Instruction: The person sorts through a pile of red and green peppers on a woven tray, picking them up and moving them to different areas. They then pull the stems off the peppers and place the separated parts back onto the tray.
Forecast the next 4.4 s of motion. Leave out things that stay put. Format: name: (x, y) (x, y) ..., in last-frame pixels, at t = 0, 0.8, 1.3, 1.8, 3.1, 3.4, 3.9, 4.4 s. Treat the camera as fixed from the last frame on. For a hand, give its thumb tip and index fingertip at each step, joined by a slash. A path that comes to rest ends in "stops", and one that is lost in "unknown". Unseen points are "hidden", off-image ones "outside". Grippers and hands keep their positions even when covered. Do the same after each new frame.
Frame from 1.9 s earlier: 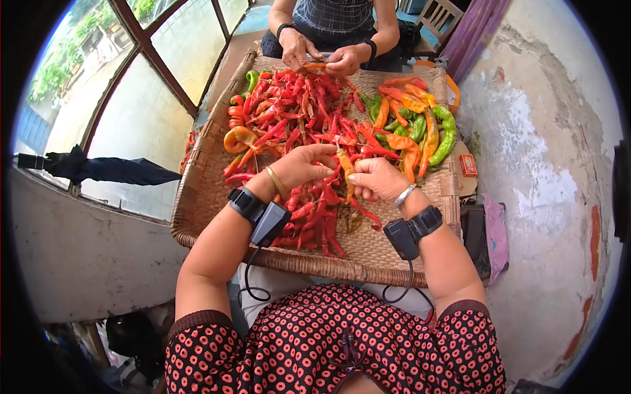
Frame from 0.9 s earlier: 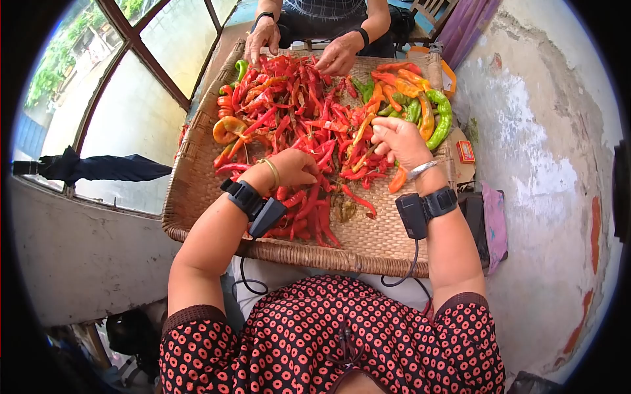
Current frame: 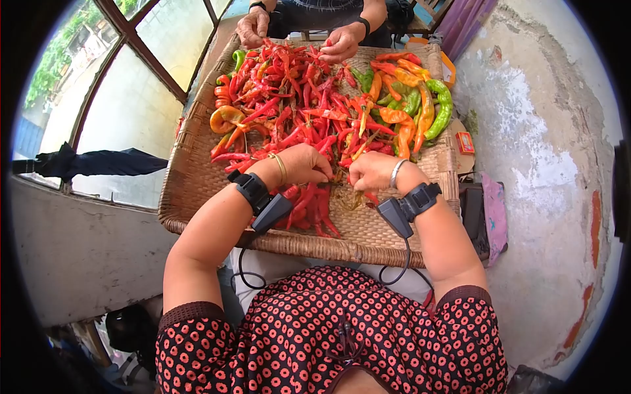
small dark green pepper: hidden hidden (333, 185) (333, 185) (371, 103) (355, 119) hidden hidden
left hand: (323, 179)/(326, 176) (311, 180)/(313, 174) (317, 176)/(318, 169) (316, 172)/(318, 164) (300, 173)/(301, 168) (313, 148)/(314, 140) (308, 157)/(315, 128) (312, 182)/(322, 164)
right hand: (360, 188)/(360, 187) (345, 177)/(341, 172) (349, 170)/(348, 169) (339, 172)/(338, 159) (375, 114)/(369, 113) (369, 127)/(362, 126) (342, 169)/(336, 160) (343, 178)/(344, 172)

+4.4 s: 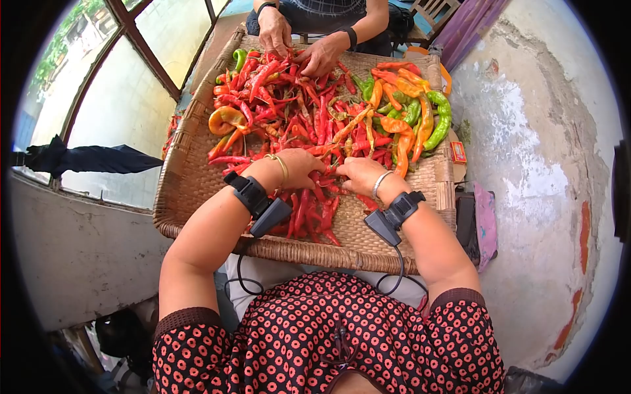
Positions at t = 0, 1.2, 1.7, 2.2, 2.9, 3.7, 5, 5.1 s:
red chili pepper: hidden hidden hidden (335, 148) (342, 151) (333, 167) hidden hidden
left hand: (312, 189)/(323, 171) (321, 160)/(328, 151) (319, 165)/(326, 155) (332, 149)/(333, 143) (335, 156)/(336, 147) (335, 145)/(341, 141) (329, 167)/(333, 165) (330, 157)/(334, 155)
right hand: (343, 185)/(344, 180) (336, 170)/(336, 167) (328, 171)/(321, 163) (338, 149)/(334, 138) (350, 160)/(339, 139) (345, 163)/(345, 171) (348, 149)/(339, 144) (361, 135)/(352, 129)

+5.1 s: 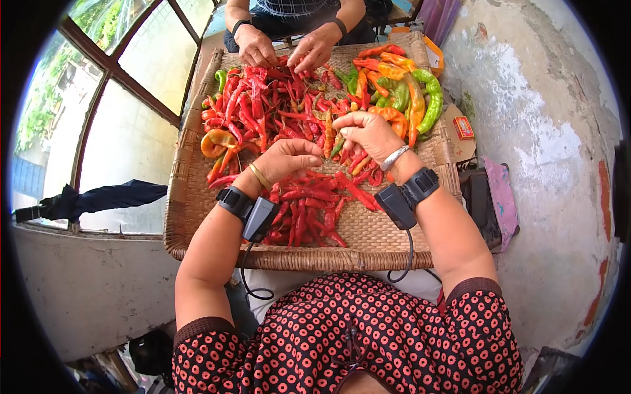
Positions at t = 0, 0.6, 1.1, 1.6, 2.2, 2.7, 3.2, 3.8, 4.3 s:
red chili pepper: hidden hidden hidden (317, 152) (326, 129) hidden hidden hidden hidden
left hand: (316, 161)/(320, 158) (302, 152)/(304, 139) (293, 162)/(297, 150) (313, 165)/(316, 157) (305, 182)/(310, 168) (283, 159)/(275, 153) (292, 171)/(298, 154) (287, 152)/(291, 138) (305, 141)/(309, 133)
right hand: (343, 133)/(333, 128) (335, 159)/(326, 145) (335, 163)/(329, 157) (330, 142)/(323, 136) (349, 126)/(347, 120) (361, 182)/(357, 168) (339, 188)/(342, 177) (347, 183)/(351, 175) (351, 180)/(343, 175)

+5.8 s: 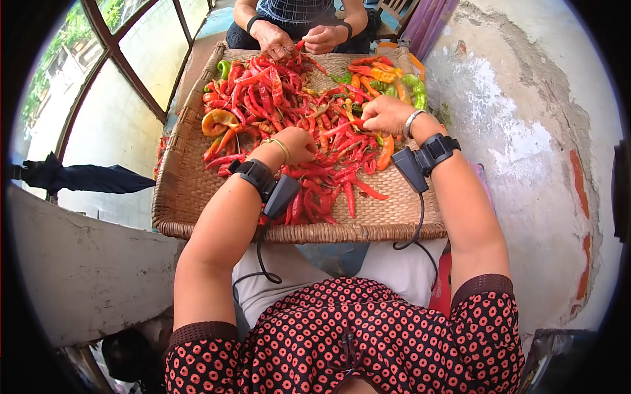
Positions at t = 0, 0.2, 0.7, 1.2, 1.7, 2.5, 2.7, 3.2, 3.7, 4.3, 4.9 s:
thin red chili pepper: (340, 128) (357, 92) hidden hidden hidden hidden hidden hidden hidden hidden hidden
red chili pepper: (369, 190) (369, 190) (369, 190) (369, 190) (369, 190) (369, 190) (369, 190) (366, 186) (343, 150) hidden hidden
left hand: (312, 159)/(311, 153) (309, 163)/(311, 158) (311, 178)/(310, 170) (320, 99)/(321, 94) (334, 168)/(342, 162) (302, 136)/(300, 132) (290, 138)/(284, 136) (314, 162)/(313, 153) (317, 160)/(315, 152) (285, 142)/(288, 133) (231, 107)/(229, 96)
right hand: (365, 126)/(366, 126) (371, 86)/(373, 79) (354, 169)/(354, 166) (353, 170)/(350, 161) (349, 188)/(346, 181) (368, 166)/(370, 160) (369, 188)/(366, 177) (365, 184)/(362, 175) (352, 152)/(348, 150) (339, 197)/(328, 186) (339, 191)/(327, 184)

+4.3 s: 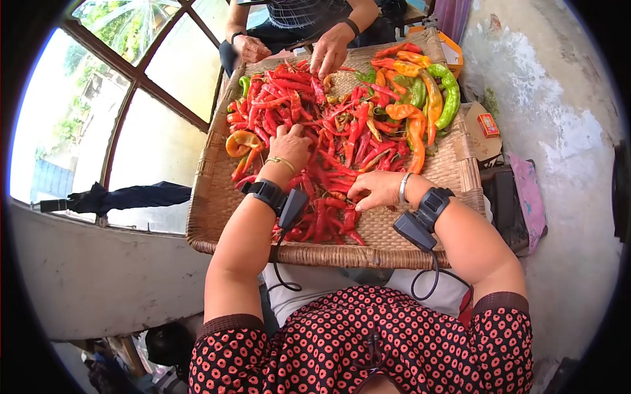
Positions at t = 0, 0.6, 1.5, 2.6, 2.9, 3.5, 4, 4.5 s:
curled orange pepper: (241, 143) (243, 138) (280, 128) (435, 86) (388, 81) stops
long green-orange pepper: (240, 168) (240, 168) (240, 168) (240, 168) (246, 160) (258, 143) (251, 128) (344, 156)
left hand: (306, 154)/(309, 143) (247, 126)/(244, 115) (269, 122)/(266, 123) (249, 128)/(244, 130) (255, 142)/(250, 143) (264, 152)/(256, 145) (249, 138)/(246, 126) (334, 169)/(343, 137)
right hand: (359, 211)/(351, 198) (356, 207)/(348, 197) (355, 183)/(349, 172) (436, 91)/(427, 104) (433, 98)/(450, 97) (397, 122)/(400, 116) (388, 126)/(389, 118) (338, 177)/(338, 155)

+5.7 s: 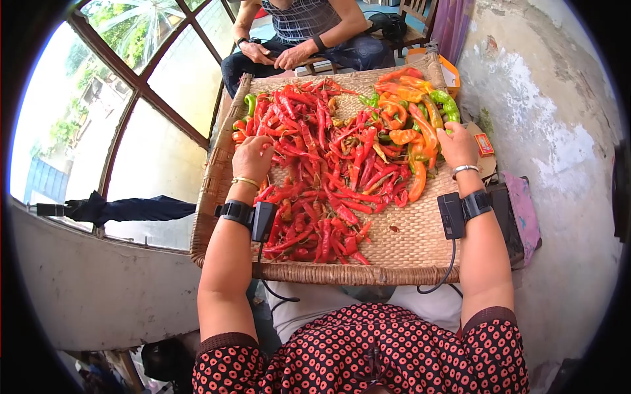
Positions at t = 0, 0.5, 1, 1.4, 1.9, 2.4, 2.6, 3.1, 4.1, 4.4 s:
long orange-red pepper: (263, 174) (263, 174) (263, 174) (263, 174) hidden hidden hidden (229, 168) (352, 192) (355, 196)
left hand: (272, 147)/(268, 141) (294, 155)/(285, 128) (319, 176)/(321, 154) (313, 206)/(319, 194) (272, 167)/(255, 171) (270, 173)/(245, 150) (260, 163)/(242, 144) (212, 162)/(219, 157) (330, 195)/(339, 186) (311, 159)/(316, 160)
right hand: (439, 130)/(446, 127) (414, 139)/(417, 133) (393, 154)/(395, 151) (386, 165)/(388, 160) (386, 165)/(388, 160) (383, 170)/(385, 164) (383, 170)/(384, 167) (381, 174)/(383, 167) (367, 188)/(376, 172) (372, 186)/(379, 182)

